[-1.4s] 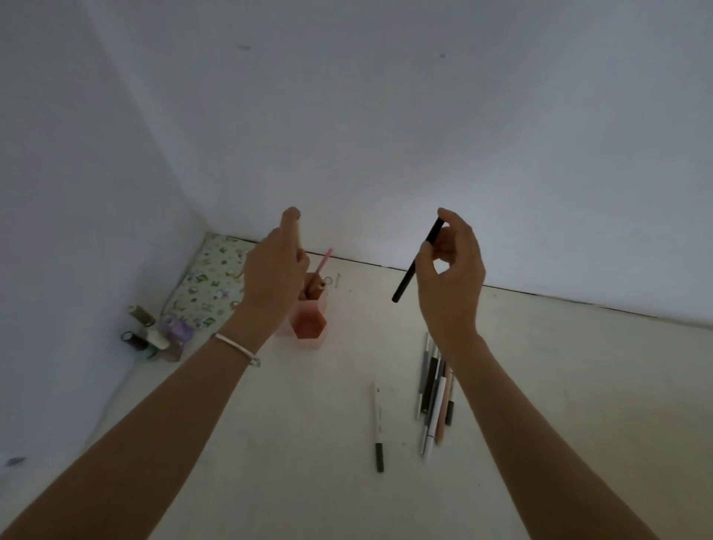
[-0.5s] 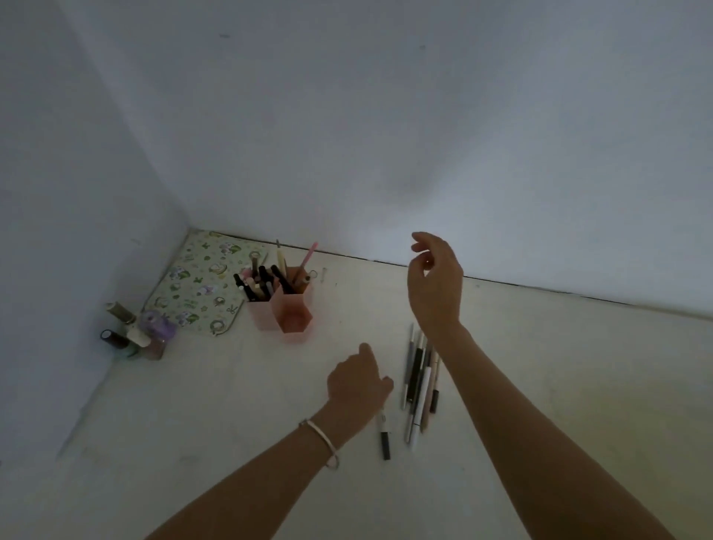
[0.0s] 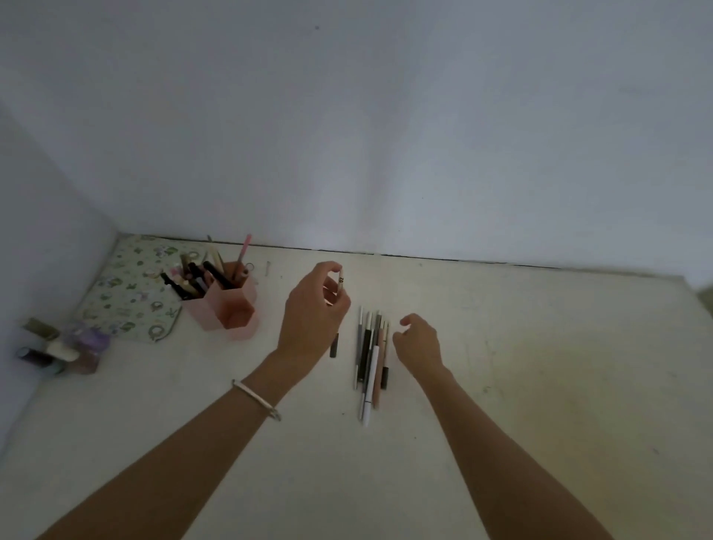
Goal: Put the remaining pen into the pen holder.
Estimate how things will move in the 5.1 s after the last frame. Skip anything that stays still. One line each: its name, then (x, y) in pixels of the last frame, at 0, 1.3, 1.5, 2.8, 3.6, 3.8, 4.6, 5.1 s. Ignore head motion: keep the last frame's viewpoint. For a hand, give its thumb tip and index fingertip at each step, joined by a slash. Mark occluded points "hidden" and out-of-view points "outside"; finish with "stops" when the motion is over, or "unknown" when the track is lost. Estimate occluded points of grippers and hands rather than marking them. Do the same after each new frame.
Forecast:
white pen with black cap: (336, 317) (217, 273) stops
cream pen with dark cap: (385, 362) (255, 239) (237, 263) hidden hidden hidden hidden hidden
thin grey pencil with silver tip: (359, 347) (359, 347) (359, 347) (323, 264) (225, 251) stops
peach pencil: (380, 370) hidden hidden (389, 360) (249, 246) (232, 261) hidden hidden
dark brown pen with silver cap: (364, 350) (364, 350) (364, 350) (364, 350) (364, 350) (364, 350) (369, 330) (339, 275)
left hand: (344, 289)/(342, 269) (194, 219)/(196, 202) (191, 215)/(193, 192) (323, 259)/(328, 258) (181, 204)/(181, 191) (170, 204)/(172, 184) (366, 345)/(359, 339) (339, 277)/(337, 274)
right hand: (402, 337)/(403, 326) (264, 238)/(272, 208) (245, 265)/(239, 247) (398, 326)/(393, 322) (276, 226)/(278, 218) (244, 253)/(242, 247) (435, 311)/(424, 297) (396, 342)/(389, 332)

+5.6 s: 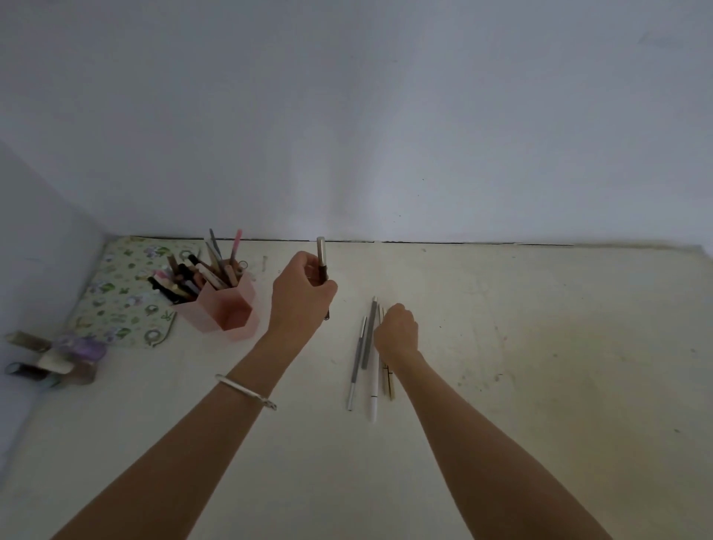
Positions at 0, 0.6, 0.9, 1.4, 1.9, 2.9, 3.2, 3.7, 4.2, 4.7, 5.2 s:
dark brown pen with silver cap: (323, 277) (186, 215) (193, 230) hidden hidden hidden hidden hidden hidden hidden hidden
slim gold pencil: (385, 354) (328, 260) (283, 231) (229, 236) hidden hidden hidden hidden hidden hidden hidden
grey pencil with silver ends: (356, 364) (356, 364) (356, 364) (356, 364) (356, 364) (309, 287) (172, 204) hidden hidden hidden hidden
slim gold pencil: (391, 373) (391, 373) (391, 373) (391, 373) (391, 373) (390, 352) (344, 238) (240, 225) hidden hidden hidden
dark grey pencil: (369, 333) (369, 333) (369, 333) (369, 333) (369, 333) (369, 333) (369, 333) (369, 333) (369, 333) (371, 324) (349, 271)
white pen with thin band: (374, 382) (374, 382) (374, 382) (374, 382) (374, 382) (374, 382) (374, 382) (374, 382) (374, 382) (374, 382) (409, 390)
left hand: (326, 283)/(324, 272) (198, 224)/(170, 178) (191, 221)/(174, 178) (173, 212)/(169, 183) (342, 310)/(335, 306) (319, 303)/(300, 234) (208, 229)/(130, 143) (182, 224)/(180, 207) (229, 241)/(228, 221) (368, 333)/(360, 314) (358, 282)/(323, 208)
right hand: (393, 325)/(393, 315) (337, 232)/(332, 231) (302, 203)/(322, 176) (258, 231)/(262, 207) (379, 246)/(375, 212) (386, 321)/(386, 302) (354, 222)/(366, 185) (274, 220)/(283, 177) (304, 262)/(289, 210) (431, 301)/(430, 267) (404, 357)/(406, 335)

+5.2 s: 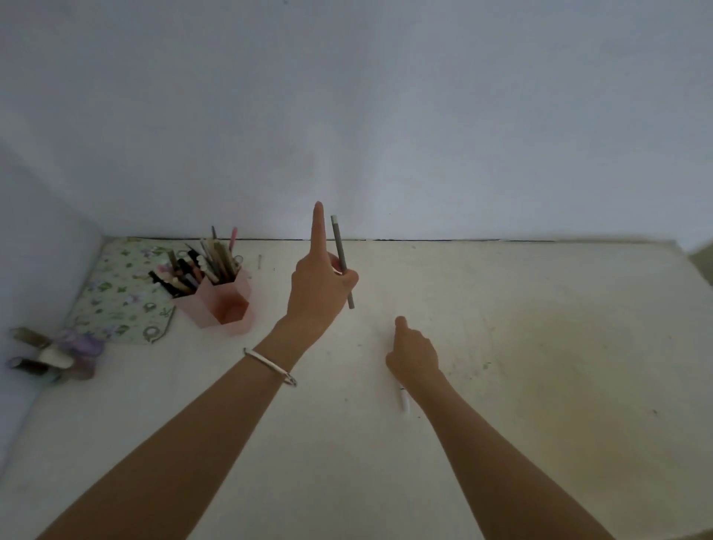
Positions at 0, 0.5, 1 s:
dark grey pencil: (343, 262) (172, 216) hidden
white pen with thin band: (402, 379) (266, 207) (210, 236)
left hand: (352, 275)/(318, 204) (200, 224)/(183, 204) (158, 233)/(155, 215)
right hand: (397, 348)/(399, 328) (293, 200)/(298, 168) (236, 233)/(236, 212)

